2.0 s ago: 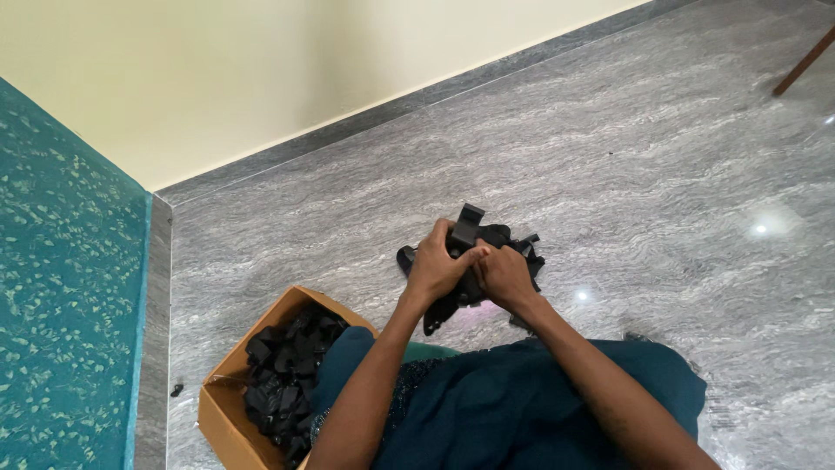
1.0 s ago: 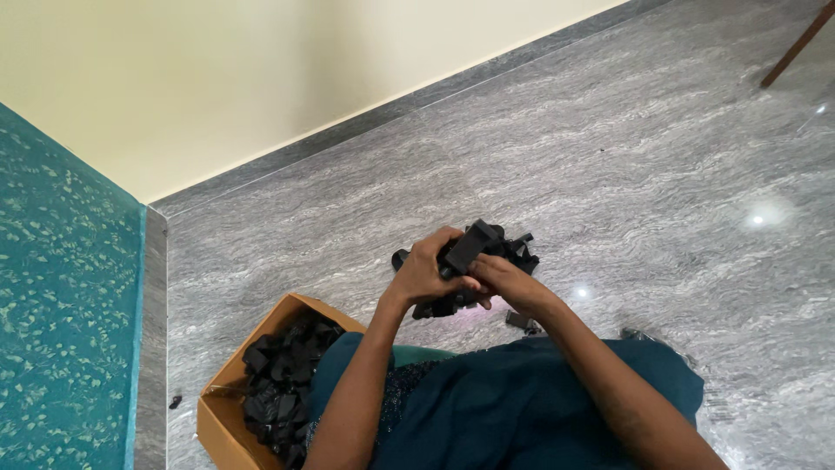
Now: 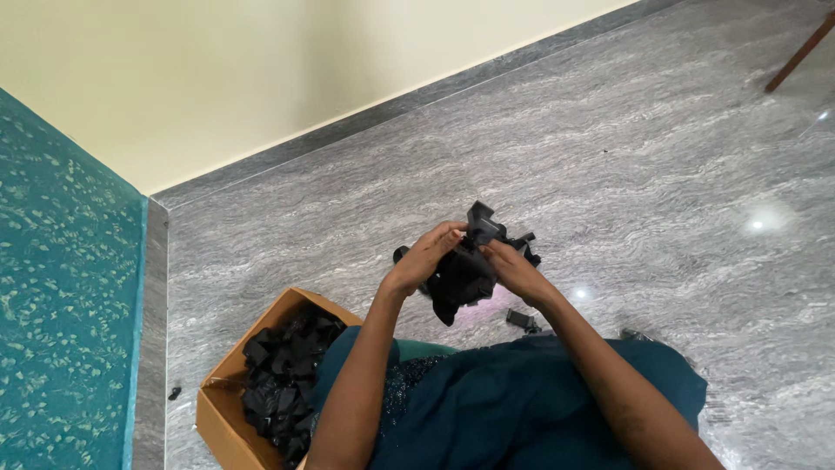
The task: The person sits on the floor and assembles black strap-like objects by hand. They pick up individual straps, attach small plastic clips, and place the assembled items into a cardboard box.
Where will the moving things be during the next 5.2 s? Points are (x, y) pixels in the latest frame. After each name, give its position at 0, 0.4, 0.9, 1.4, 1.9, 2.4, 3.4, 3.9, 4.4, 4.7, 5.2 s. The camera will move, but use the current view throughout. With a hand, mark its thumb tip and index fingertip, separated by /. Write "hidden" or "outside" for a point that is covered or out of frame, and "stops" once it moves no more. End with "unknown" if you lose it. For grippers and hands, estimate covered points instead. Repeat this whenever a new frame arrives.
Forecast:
black head strap with phone clamp: (462, 268) (459, 272) (456, 260) (458, 257) (418, 237) (421, 257) (470, 227) (477, 234) (470, 235) (455, 247) (431, 258)
left hand: (460, 236)/(468, 230) (459, 244)/(463, 240) (436, 225)/(445, 214) (434, 228)/(441, 216) (391, 215)/(406, 209) (393, 228)/(399, 223) (423, 234)/(429, 235) (423, 240)/(434, 244) (412, 238)/(419, 242) (414, 237)/(423, 244) (422, 240)/(429, 252)
right hand: (481, 253)/(469, 251) (478, 246)/(464, 241) (478, 260)/(476, 241) (484, 246)/(486, 233) (457, 266)/(448, 248) (454, 320)/(446, 304) (572, 169)/(552, 162) (546, 182)/(545, 170) (544, 178)/(547, 174) (512, 209)/(514, 204) (452, 276)/(445, 233)

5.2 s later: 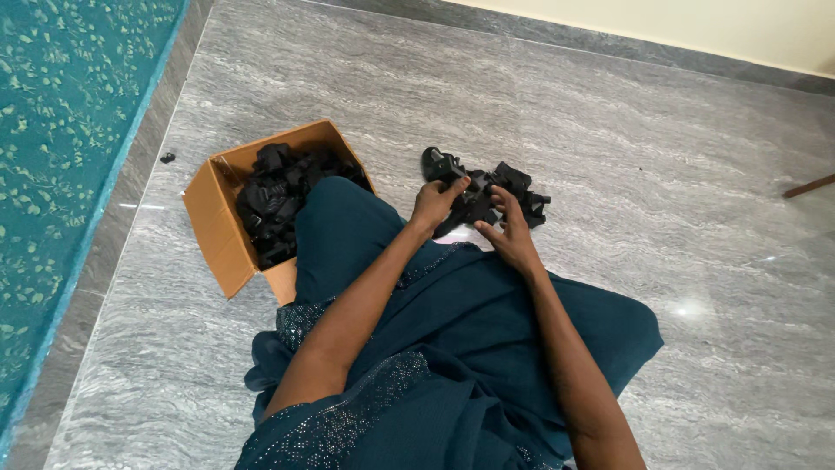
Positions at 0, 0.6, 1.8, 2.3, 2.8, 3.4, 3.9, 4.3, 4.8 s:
black head strap with phone clamp: (461, 201) (477, 215) (484, 208) (469, 198) (491, 199) (496, 215) (474, 204) (474, 214) (485, 213)
left hand: (467, 180)/(461, 196) (480, 203)/(472, 199) (493, 224)/(478, 179) (452, 178)/(449, 153) (464, 189)/(440, 163) (479, 227)/(477, 195) (469, 204)/(473, 183) stops
right hand: (475, 226)/(493, 188) (493, 210)/(491, 215) (514, 204)/(507, 195) (487, 238)/(490, 217) (544, 206)/(562, 190) (526, 199)/(517, 200) (519, 205)/(519, 201) (474, 232)/(483, 193) (501, 217)/(507, 197)

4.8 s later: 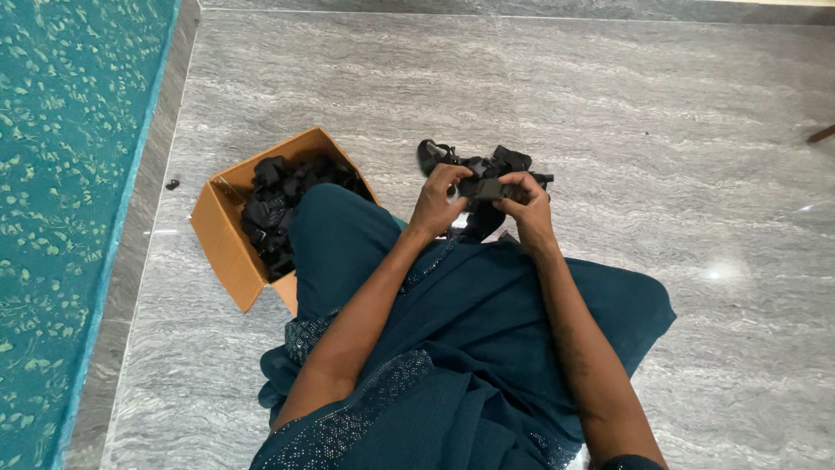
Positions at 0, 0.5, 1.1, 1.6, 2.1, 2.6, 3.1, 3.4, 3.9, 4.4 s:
black head strap with phone clamp: (481, 201) (488, 195) (467, 198) (473, 216) (483, 202) (487, 204) (488, 188) (475, 140) (457, 89) (486, 112)
left hand: (466, 201)/(468, 178) (484, 232)/(479, 188) (473, 214)/(472, 185) (479, 209)/(475, 191) (462, 200)/(466, 176) (474, 204)/(482, 174) (485, 157)/(500, 144) (464, 77)/(478, 66) outside (491, 40)/(494, 49)
right hand: (498, 203)/(501, 182) (500, 196)/(508, 178) (481, 210)/(485, 187) (486, 211)/(487, 188) (501, 200)/(508, 179) (498, 201)/(500, 185) (509, 192)/(532, 160) (542, 185)/(530, 175) (473, 230)/(479, 196) (479, 233)/(486, 187)

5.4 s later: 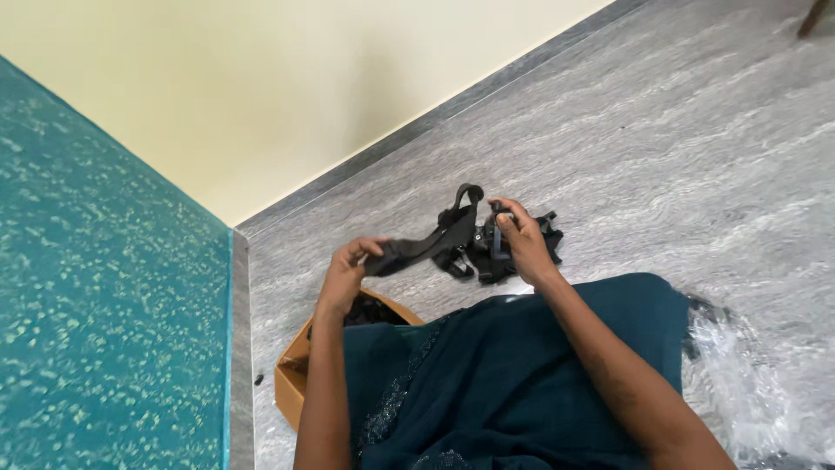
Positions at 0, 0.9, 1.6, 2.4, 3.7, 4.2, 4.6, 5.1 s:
black head strap with phone clamp: (446, 238) (462, 304) (452, 302) (449, 306) (451, 313) (469, 314) (464, 321) (455, 302)
left hand: (375, 264)/(380, 255) (495, 337)/(446, 267) (475, 330)/(432, 271) (461, 325)/(420, 269) (462, 338)/(426, 285) (476, 329)/(481, 340) (470, 323)/(486, 349) (451, 315)/(432, 316)
right hand: (497, 216)/(486, 204) (481, 293)/(461, 272) (477, 287)/(457, 254) (469, 324)/(457, 294) (467, 328)/(449, 294) (472, 277)/(443, 282) (463, 318)/(444, 269) (474, 283)/(455, 246)

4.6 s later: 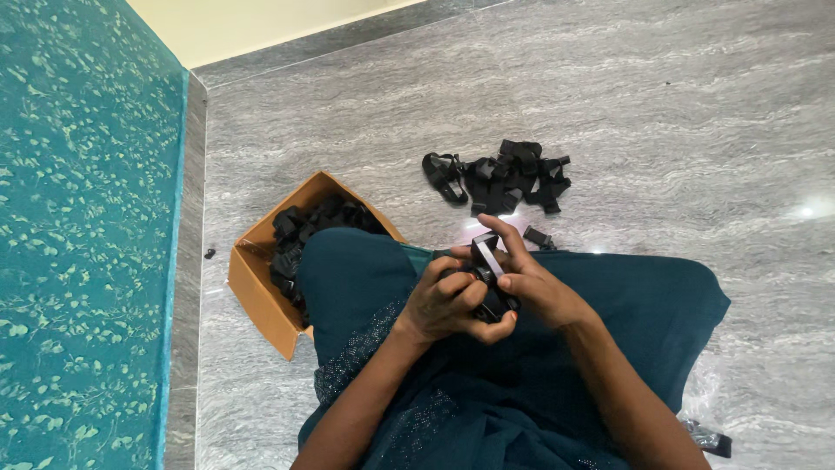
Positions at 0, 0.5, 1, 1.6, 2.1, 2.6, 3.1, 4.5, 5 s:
black head strap with phone clamp: (485, 279) (483, 257) (251, 236) (311, 214) hidden hidden hidden hidden hidden
black head strap with phone clamp: (552, 184) (552, 184) (552, 184) (552, 184) (552, 184) (541, 214) (522, 231) (475, 141) (461, 170)
left hand: (492, 283)/(509, 318) (478, 272)/(468, 271) (255, 231)/(223, 237) (284, 195)/(279, 210) (419, 124)/(416, 118) (544, 242)/(562, 226) (521, 267)/(530, 248) (472, 166)/(470, 130) (468, 177)/(477, 141)
right hand: (500, 282)/(481, 218) (524, 248)/(498, 195) (596, 182)/(595, 179) (568, 173)/(567, 172) (535, 147)/(530, 147) (548, 158)/(549, 159) (556, 162)/(558, 164) (495, 148)/(493, 127) (487, 158)/(490, 138)

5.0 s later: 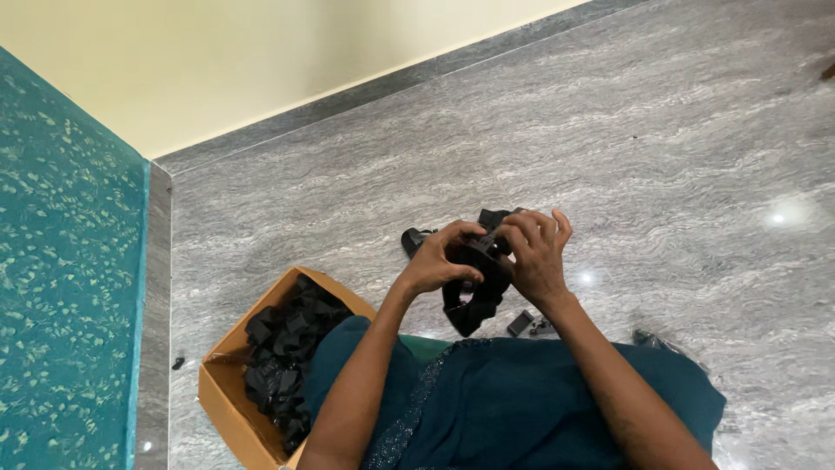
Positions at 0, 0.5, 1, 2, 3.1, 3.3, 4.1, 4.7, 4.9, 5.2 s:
black head strap with phone clamp: (475, 278) (471, 249) (480, 265) (495, 269) (475, 272) (470, 291) (458, 266) (427, 260) (436, 255) (437, 252)
left hand: (480, 277)/(484, 235) (459, 237)/(455, 220) (472, 262)/(473, 224) (472, 243)/(470, 230) (436, 242)/(454, 254) (443, 245)/(453, 271) (429, 222)/(443, 249) (354, 198)/(377, 216) (345, 195)/(367, 213) (348, 195)/(368, 214)
right hand: (497, 251)/(499, 233) (491, 249)/(500, 228) (490, 258)/(488, 229) (483, 264)/(487, 236) (486, 260)/(485, 237) (474, 263)/(471, 244) (479, 259)/(475, 274) (461, 330)/(455, 296) (477, 287)/(476, 282) (488, 273)/(478, 276)

